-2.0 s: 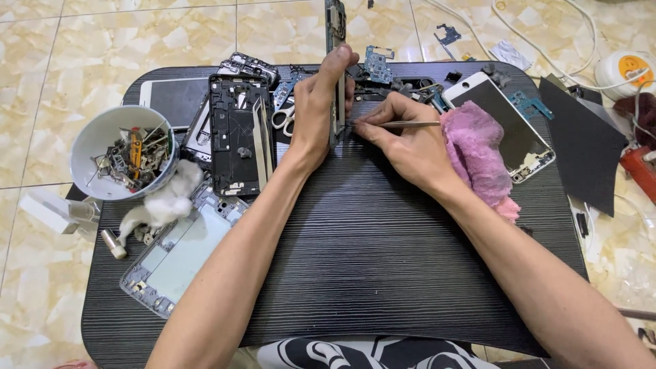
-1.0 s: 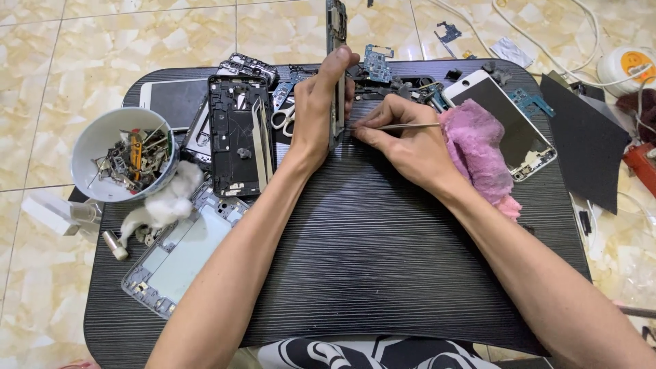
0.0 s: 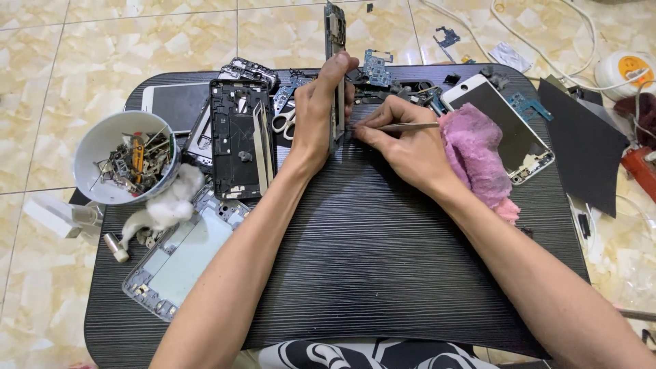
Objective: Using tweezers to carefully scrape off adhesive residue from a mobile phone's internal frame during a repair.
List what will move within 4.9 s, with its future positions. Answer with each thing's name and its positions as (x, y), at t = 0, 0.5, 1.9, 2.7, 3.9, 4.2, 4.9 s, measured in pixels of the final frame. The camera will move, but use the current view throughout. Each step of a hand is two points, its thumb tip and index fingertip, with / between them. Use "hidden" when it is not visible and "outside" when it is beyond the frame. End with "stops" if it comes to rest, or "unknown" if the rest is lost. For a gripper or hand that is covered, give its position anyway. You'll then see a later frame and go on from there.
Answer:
metal tweezers: (397, 127) (396, 131) (404, 126) (407, 123) (392, 95) (386, 101) (390, 103)
right hand: (360, 133)/(375, 138) (357, 141)/(373, 143) (367, 133)/(384, 136) (369, 129)/(384, 133) (365, 116)/(366, 113) (362, 127)/(358, 122) (361, 123)/(360, 121)

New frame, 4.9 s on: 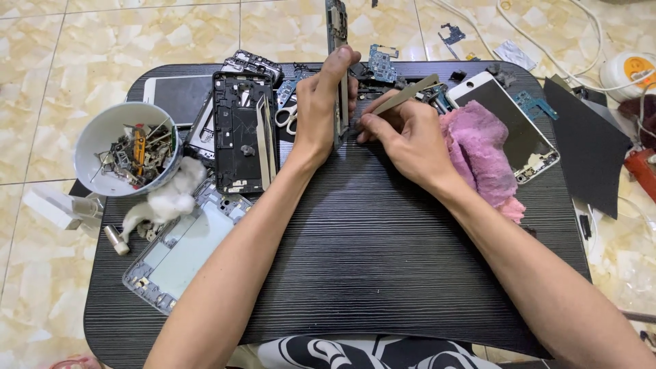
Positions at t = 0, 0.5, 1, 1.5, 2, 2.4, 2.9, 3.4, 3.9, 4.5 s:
phone internal frame: (339, 66) (337, 64) (334, 63) (333, 64) (333, 68) (335, 69) (346, 67) (344, 69) (361, 67) (346, 63)
metal tweezers: (395, 100) (395, 99) (396, 100) (399, 101) (405, 97) (404, 97) (403, 87) (406, 91) (405, 91) (419, 96)
left hand: (342, 61)/(367, 61) (340, 57)/(363, 58) (333, 57)/(359, 59) (316, 59)/(356, 62) (311, 66)/(366, 93) (314, 69)/(368, 92) (332, 74)/(365, 60) (329, 75)/(356, 54) (351, 80)/(381, 108) (328, 72)/(367, 60)
right hand: (365, 121)/(364, 119) (364, 119)/(364, 115) (364, 121)/(361, 118) (366, 120)/(362, 118) (373, 111)/(366, 112) (374, 112)/(372, 115) (370, 110)/(375, 112) (374, 112)/(375, 112) (378, 113)/(378, 115) (381, 114)/(393, 108)

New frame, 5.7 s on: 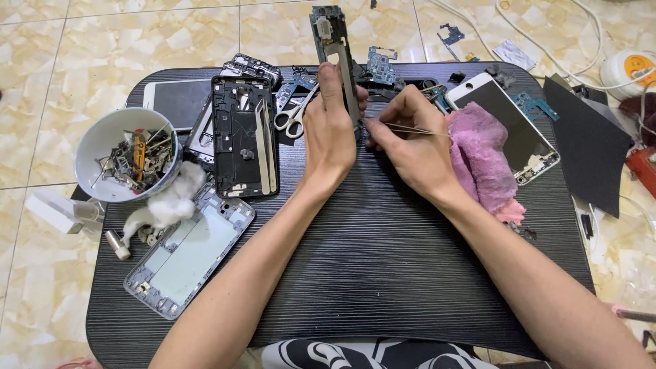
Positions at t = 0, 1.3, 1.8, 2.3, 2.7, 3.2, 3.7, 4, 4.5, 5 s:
metal tweezers: (404, 128) (408, 121) (406, 122) (409, 120) (408, 118) (407, 122) (411, 120) (415, 117) stops
left hand: (322, 76)/(369, 105) (322, 77)/(369, 104) (326, 79)/(367, 104) (335, 87)/(372, 106) (330, 80)/(368, 100) (329, 80)/(369, 102) (328, 80)/(369, 105) (331, 80)/(362, 74) (328, 81)/(366, 103) (330, 82)/(368, 107)
right hand: (371, 125)/(384, 121) (375, 124)/(393, 122) (375, 123)/(393, 124) (380, 120)/(399, 120) (378, 118)/(398, 119) (374, 123)/(396, 125) (376, 119)/(398, 120) (379, 115)/(399, 116) (379, 116)/(398, 116) (384, 114)/(402, 112)

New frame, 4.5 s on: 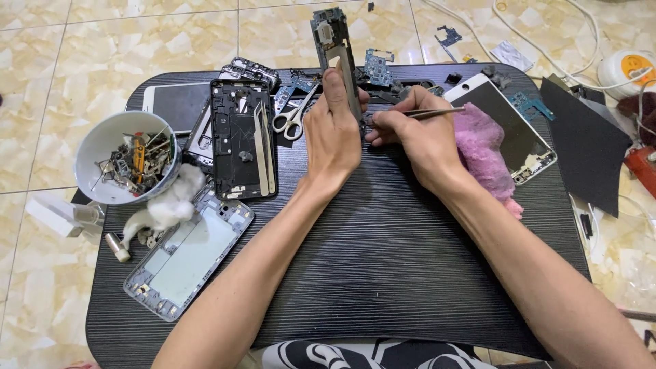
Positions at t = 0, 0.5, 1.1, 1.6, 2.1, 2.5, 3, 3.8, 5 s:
metal tweezers: (416, 115) (417, 114) (414, 116) (419, 108) (406, 106) (418, 93) (414, 84) (406, 82) (398, 86)
left hand: (329, 80)/(366, 103) (332, 81)/(369, 107) (325, 79)/(369, 100) (327, 77)/(369, 100) (330, 77)/(370, 99) (329, 78)/(370, 100) (340, 78)/(374, 102) (345, 79)/(374, 106) (337, 78)/(357, 59)
right hand: (379, 115)/(399, 115) (384, 113)/(402, 111) (381, 131)/(392, 105) (377, 114)/(388, 116) (377, 115)/(375, 113) (389, 105)/(384, 104) (382, 101)/(386, 101) (378, 104)/(385, 99) (374, 113)/(380, 107)

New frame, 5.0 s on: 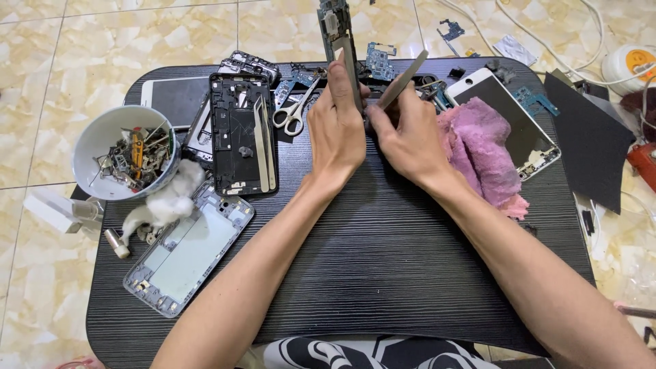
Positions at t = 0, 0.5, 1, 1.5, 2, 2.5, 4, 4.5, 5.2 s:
metal tweezers: (399, 84) (414, 83) (413, 86) (412, 86) (412, 83) (418, 83) (414, 84) stops
left hand: (338, 76)/(357, 57) (334, 77)/(352, 51) (332, 77)/(368, 105) (332, 79)/(370, 103) (342, 83)/(366, 74) (348, 79)/(365, 58) (343, 82)/(375, 114) (341, 84)/(376, 115) (338, 80)/(373, 89)
right hand: (374, 111)/(380, 105) (380, 101)/(388, 101) (380, 101)/(389, 104) (380, 105)/(387, 104) (381, 101)/(387, 102) (385, 96)/(393, 97) (382, 103)/(387, 106) stops

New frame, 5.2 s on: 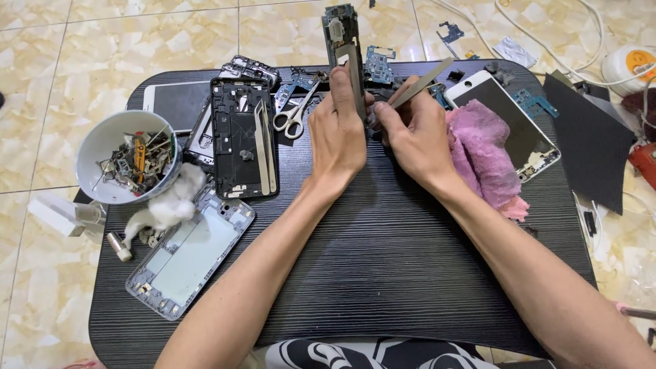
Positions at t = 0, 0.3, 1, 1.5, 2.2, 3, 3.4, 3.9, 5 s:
phone internal frame: (347, 68) (346, 69) (345, 71) (348, 72) (350, 67) (350, 68) (349, 69) (338, 77) (332, 87)
metal tweezers: (415, 88) (415, 94) (418, 99) (418, 97) (414, 94) (420, 107) (421, 117) (420, 119) (416, 121)
left hand: (338, 81)/(373, 89) (337, 79)/(374, 106) (330, 78)/(373, 101) (333, 77)/(375, 99) (345, 84)/(350, 60) (344, 84)/(355, 54) (341, 84)/(355, 53) (322, 80)/(364, 91) (317, 92)/(351, 85)
right hand: (381, 106)/(388, 111) (380, 110)/(390, 113) (382, 110)/(385, 118) (383, 111)/(386, 120) (377, 105)/(394, 115) (378, 120)/(392, 119) (380, 123)/(393, 126) (379, 119)/(386, 125) (376, 119)/(385, 126)

